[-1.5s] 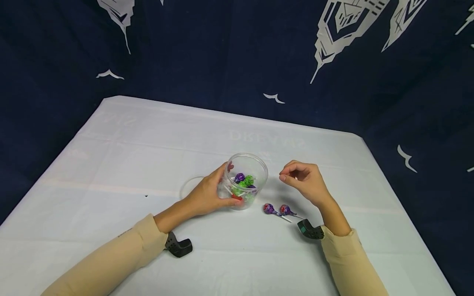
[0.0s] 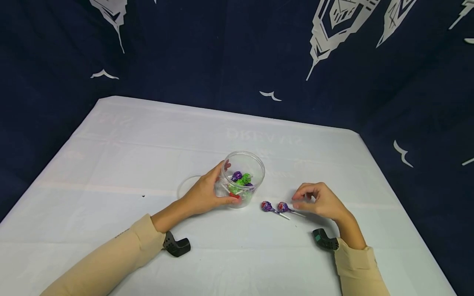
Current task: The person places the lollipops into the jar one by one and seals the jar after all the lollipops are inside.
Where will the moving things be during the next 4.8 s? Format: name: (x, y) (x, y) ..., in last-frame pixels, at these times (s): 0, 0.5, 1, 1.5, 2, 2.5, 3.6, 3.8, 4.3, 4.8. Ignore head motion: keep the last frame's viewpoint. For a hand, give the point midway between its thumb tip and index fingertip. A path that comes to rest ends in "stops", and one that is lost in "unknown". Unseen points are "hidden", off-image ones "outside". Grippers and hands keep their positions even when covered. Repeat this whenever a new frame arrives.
purple wrapped lollipop: (284, 208) (284, 208) (285, 208) (284, 206) (285, 192) (288, 183) (284, 164) (281, 163) (267, 157) (254, 158)
right hand: (299, 204) (300, 214) (300, 216) (300, 214) (299, 202) (302, 193) (301, 173) (300, 171) (287, 164) (273, 161)

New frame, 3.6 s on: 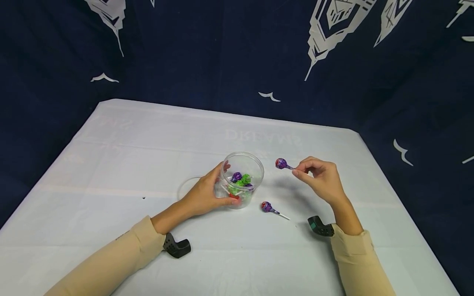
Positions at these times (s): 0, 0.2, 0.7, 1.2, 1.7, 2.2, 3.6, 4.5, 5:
purple wrapped lollipop: (283, 164) (280, 163) (266, 157) (253, 159) hidden hidden hidden hidden hidden
right hand: (300, 173) (299, 171) (286, 164) (272, 162) (270, 164) (269, 165) (284, 183) (282, 203) (284, 215)

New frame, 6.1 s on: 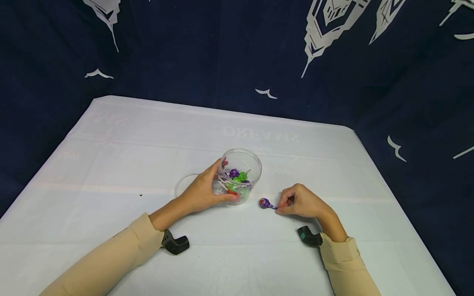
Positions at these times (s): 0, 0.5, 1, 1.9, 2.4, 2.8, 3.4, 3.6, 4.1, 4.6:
purple wrapped lollipop: (266, 204) (266, 204) (267, 199) (273, 187) (277, 177) (278, 172) (276, 161) (272, 159) (262, 157) (250, 157)
right hand: (283, 213) (284, 212) (283, 207) (290, 195) (296, 186) (297, 179) (295, 168) (292, 164) (282, 161) (270, 159)

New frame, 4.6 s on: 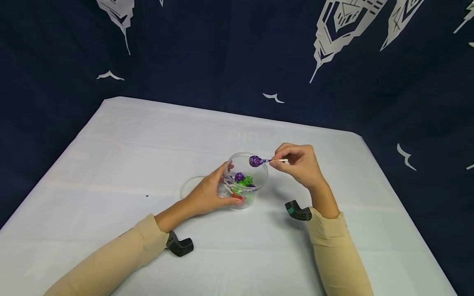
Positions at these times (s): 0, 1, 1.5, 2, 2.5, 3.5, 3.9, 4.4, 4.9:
clear round plastic jar lid: (193, 187) (193, 187) (193, 187) (193, 187) (193, 187) (193, 187) (193, 187) (204, 199) (205, 199)
left hand: (241, 180) (242, 180) (242, 181) (242, 180) (242, 181) (231, 172) (219, 176) (207, 189) (205, 195)
right hand: (277, 163) (272, 167) (277, 173) (260, 181) (255, 180) stops

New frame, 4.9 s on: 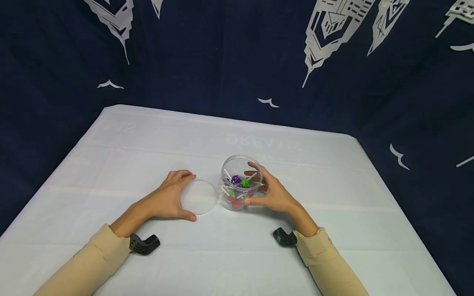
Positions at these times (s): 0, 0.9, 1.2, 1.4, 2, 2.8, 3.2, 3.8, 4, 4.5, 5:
clear round plastic jar lid: (199, 197) (198, 184) (196, 175) (198, 170) (223, 170) (249, 170) stops
left hand: (202, 197) (201, 181) (200, 173) (201, 167) (225, 170) (247, 171) (247, 171) (242, 169) stops

